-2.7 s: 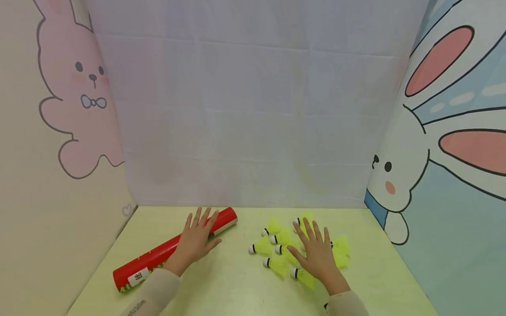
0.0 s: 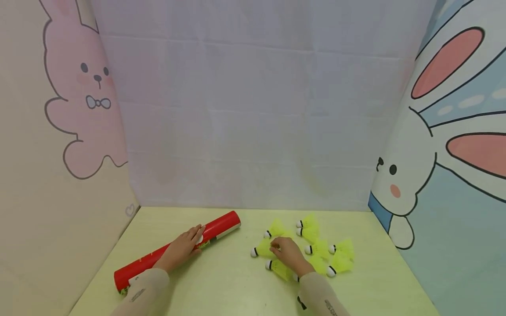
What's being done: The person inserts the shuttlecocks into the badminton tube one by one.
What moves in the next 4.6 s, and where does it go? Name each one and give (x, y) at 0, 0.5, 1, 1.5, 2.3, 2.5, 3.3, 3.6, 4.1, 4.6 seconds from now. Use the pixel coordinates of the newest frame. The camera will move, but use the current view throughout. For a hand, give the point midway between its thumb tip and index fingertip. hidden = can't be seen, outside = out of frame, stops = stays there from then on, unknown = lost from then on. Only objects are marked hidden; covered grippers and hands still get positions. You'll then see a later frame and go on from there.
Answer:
red badminton tube: (179, 251) (177, 250) (177, 251) (179, 253) (185, 255) (188, 254) (197, 254) stops
yellow shuttlecock: (263, 249) (262, 250) (263, 248) (267, 242) (276, 226) (275, 226) (267, 229) (267, 231) hidden hidden
left hand: (201, 240) (200, 240) (200, 242) (201, 244) (206, 249) (208, 250) (216, 251) stops
right hand: (269, 248) (267, 248) (269, 248) (275, 242) (286, 230) (285, 230) (272, 234) (268, 237) stops

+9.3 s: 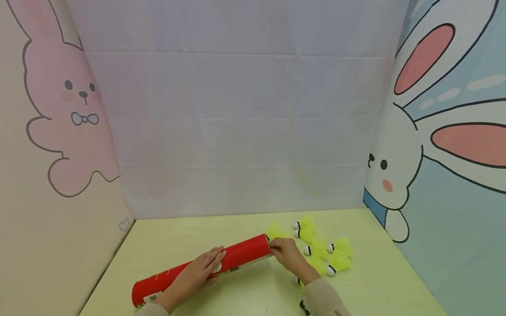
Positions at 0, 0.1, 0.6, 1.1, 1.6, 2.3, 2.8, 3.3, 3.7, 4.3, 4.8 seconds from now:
yellow shuttlecock: hidden hidden (284, 245) (284, 245) (283, 244) (283, 238) (276, 237) (269, 242) (266, 241) hidden hidden
right hand: (266, 250) (266, 250) (285, 234) (291, 243) (290, 244) (291, 239) (286, 238) (274, 243) (268, 246) (264, 249) (266, 251)

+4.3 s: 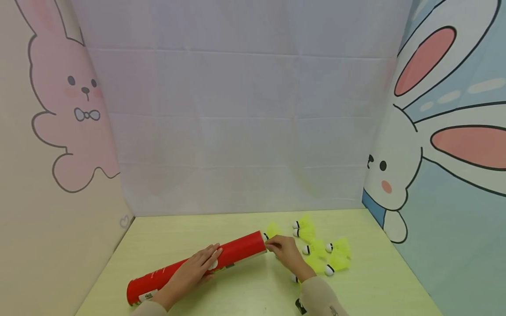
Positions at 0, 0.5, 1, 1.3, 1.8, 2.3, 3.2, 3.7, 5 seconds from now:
yellow shuttlecock: (289, 257) (289, 257) (289, 257) (289, 257) (289, 257) (285, 254) (281, 242) (274, 239) (268, 242)
right hand: (264, 246) (265, 248) (286, 241) (294, 245) (295, 256) (292, 255) (289, 245) (283, 243) (268, 246)

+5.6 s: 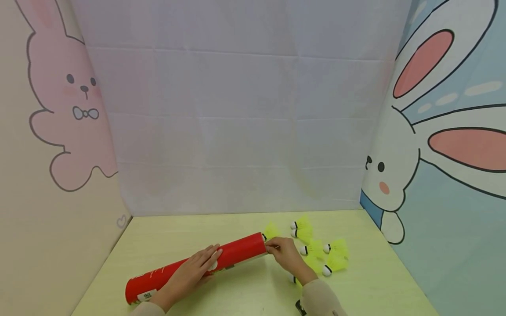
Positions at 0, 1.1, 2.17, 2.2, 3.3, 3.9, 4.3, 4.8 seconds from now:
yellow shuttlecock: (270, 232) (270, 232) (270, 236) (270, 236) (271, 236) (270, 238) (266, 241) (263, 244)
right hand: (263, 248) (271, 235) (275, 233) (275, 233) (278, 236) (279, 239) (273, 243) (266, 249)

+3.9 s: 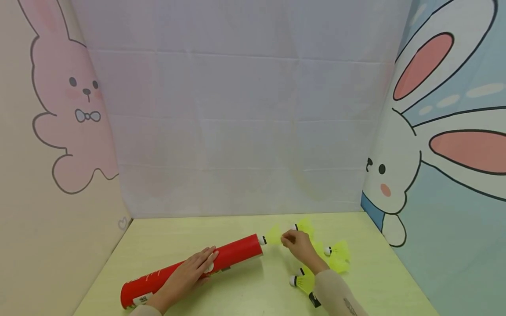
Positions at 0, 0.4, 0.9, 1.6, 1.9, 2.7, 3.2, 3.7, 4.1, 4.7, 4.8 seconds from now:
yellow shuttlecock: (317, 250) (317, 250) (317, 250) (317, 250) (317, 250) (317, 250) (317, 250) (317, 250) (312, 252) (306, 243) (304, 241)
right hand: (280, 240) (274, 243) (267, 249) (262, 251) (262, 252) (293, 243) (319, 242) (322, 252) (319, 253) (313, 245) (310, 243)

